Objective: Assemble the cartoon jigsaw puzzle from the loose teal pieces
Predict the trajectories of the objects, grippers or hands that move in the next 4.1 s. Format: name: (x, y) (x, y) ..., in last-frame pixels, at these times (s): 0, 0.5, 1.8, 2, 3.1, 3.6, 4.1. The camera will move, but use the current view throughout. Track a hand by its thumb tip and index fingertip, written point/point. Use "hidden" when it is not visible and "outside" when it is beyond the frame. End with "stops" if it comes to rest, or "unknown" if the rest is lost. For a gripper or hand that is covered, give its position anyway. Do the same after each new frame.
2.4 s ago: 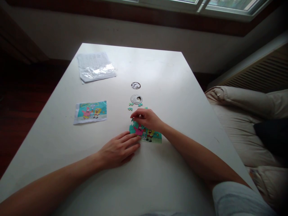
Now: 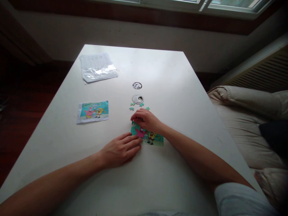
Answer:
partly assembled cartoon jigsaw puzzle: (147, 135) (144, 129) (140, 124) (139, 124) (138, 124) (136, 124) (134, 126)
teal jigsaw piece: (133, 122) (143, 109) (149, 103) (149, 103) (148, 104) (146, 108) (146, 109)
left hand: (134, 154)/(140, 148) (132, 149)/(138, 144) (129, 145)/(133, 141) (129, 144)/(133, 141) (129, 143)/(133, 140) stops
right hand: (136, 120)/(132, 121) (145, 109)/(143, 108) (151, 103)/(150, 101) (151, 103)/(150, 101) (150, 104)/(148, 102) (149, 108)/(143, 106) (148, 110)/(148, 110)

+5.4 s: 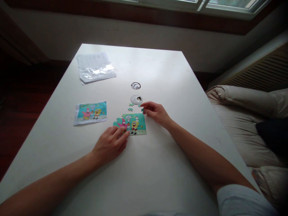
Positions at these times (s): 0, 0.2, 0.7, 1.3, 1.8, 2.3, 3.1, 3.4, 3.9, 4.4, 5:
teal jigsaw piece: (143, 110) (142, 110) (143, 111) (141, 112) (139, 115) (139, 118) (139, 118) (138, 119) (137, 119) (138, 119) (139, 117)
right hand: (144, 111)/(141, 107) (143, 112)/(141, 109) (144, 110)/(142, 110) (143, 113)/(141, 112) (141, 116)/(139, 116) (141, 121)/(139, 118) (140, 121)/(139, 119) (139, 120)/(139, 119) (139, 120)/(136, 119) (138, 121)/(137, 119) (140, 118)/(138, 117)

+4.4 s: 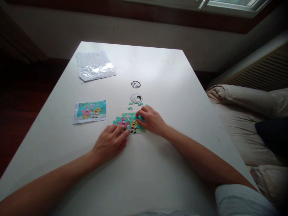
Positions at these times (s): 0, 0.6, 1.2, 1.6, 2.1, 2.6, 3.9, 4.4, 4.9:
teal jigsaw piece: (137, 118) (139, 116) (142, 109) (150, 103) hidden hidden (150, 103) stops
teal jigsaw piece: (140, 104) (140, 104) (140, 104) (140, 104) (140, 105) (142, 112) (140, 112) (137, 117) (137, 118)
right hand: (137, 120)/(137, 118) (139, 117)/(138, 116) (144, 110)/(144, 110) (152, 104)/(150, 102) (143, 107)/(141, 103) (144, 112)/(145, 111) (141, 113)/(138, 109) (140, 118)/(136, 118) (140, 116)/(137, 117)

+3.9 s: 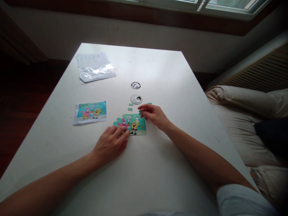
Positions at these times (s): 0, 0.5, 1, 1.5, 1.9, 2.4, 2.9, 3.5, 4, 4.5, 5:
partly assembled cartoon jigsaw puzzle: (130, 125) (130, 125) (130, 125) (128, 123) (129, 123) (129, 123) (132, 125) (137, 126) stops
teal jigsaw piece: (150, 104) (150, 104) (150, 104) (150, 104) (150, 104) (150, 104) (150, 104) (149, 106) (147, 108) (147, 109) hidden
teal jigsaw piece: (140, 112) (137, 117) (137, 118) (135, 118) hidden hidden hidden hidden hidden hidden hidden
left hand: (125, 140)/(129, 133) (125, 140)/(129, 133) (126, 140)/(130, 133) (124, 138)/(128, 131) (125, 138)/(128, 132) (125, 138)/(128, 132) (126, 142)/(132, 134) (128, 145)/(134, 138) stops
right hand: (141, 113)/(138, 110) (140, 118)/(136, 118) (140, 117)/(137, 117) (140, 122)/(136, 122) (140, 123)/(135, 124) (139, 122)/(136, 122) (151, 105)/(150, 103) (152, 106)/(150, 106) (150, 109)/(150, 109) (147, 109)/(146, 108) (146, 111)/(146, 109)

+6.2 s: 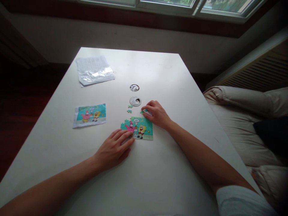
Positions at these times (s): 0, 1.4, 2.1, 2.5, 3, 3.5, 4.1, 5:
partly assembled cartoon jigsaw puzzle: (137, 128) (139, 130) (140, 130) (140, 130) (140, 130) (140, 130) (140, 130) (142, 133)
teal jigsaw piece: (142, 112) (137, 118) (132, 119) (131, 119) (132, 118) (133, 118) (132, 118) (131, 120)
left hand: (128, 147)/(135, 141) (129, 150)/(135, 144) (131, 150)/(136, 144) (131, 150)/(136, 144) (131, 150)/(137, 144) (131, 150)/(137, 145) (131, 150)/(137, 144) (132, 154)/(139, 146)
right hand: (144, 113)/(142, 110) (138, 118)/(137, 116) (133, 119)/(132, 119) (133, 118)/(132, 119) (136, 117)/(131, 116) (135, 118)/(133, 118) (135, 117)/(131, 116) (133, 118)/(131, 119)

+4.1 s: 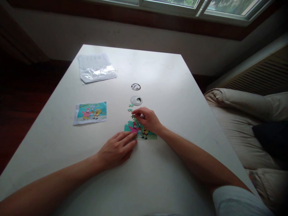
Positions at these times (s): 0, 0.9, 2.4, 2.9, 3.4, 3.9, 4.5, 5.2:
partly assembled cartoon jigsaw puzzle: (141, 130) (143, 132) (142, 131) (143, 136) (137, 132) (137, 129) stops
teal jigsaw piece: (133, 116) (132, 119) (133, 120) (133, 124) (127, 122) (126, 120) stops
teal jigsaw piece: (131, 105) (131, 105) (131, 105) (131, 105) (131, 105) (134, 108) (135, 110) (132, 112)
right hand: (136, 116)/(132, 115) (134, 117)/(132, 118) (143, 114)/(137, 115) (138, 116)/(133, 110) (135, 110)/(131, 105) (136, 109)/(135, 109) (137, 110)/(135, 110) (135, 112)/(132, 111)

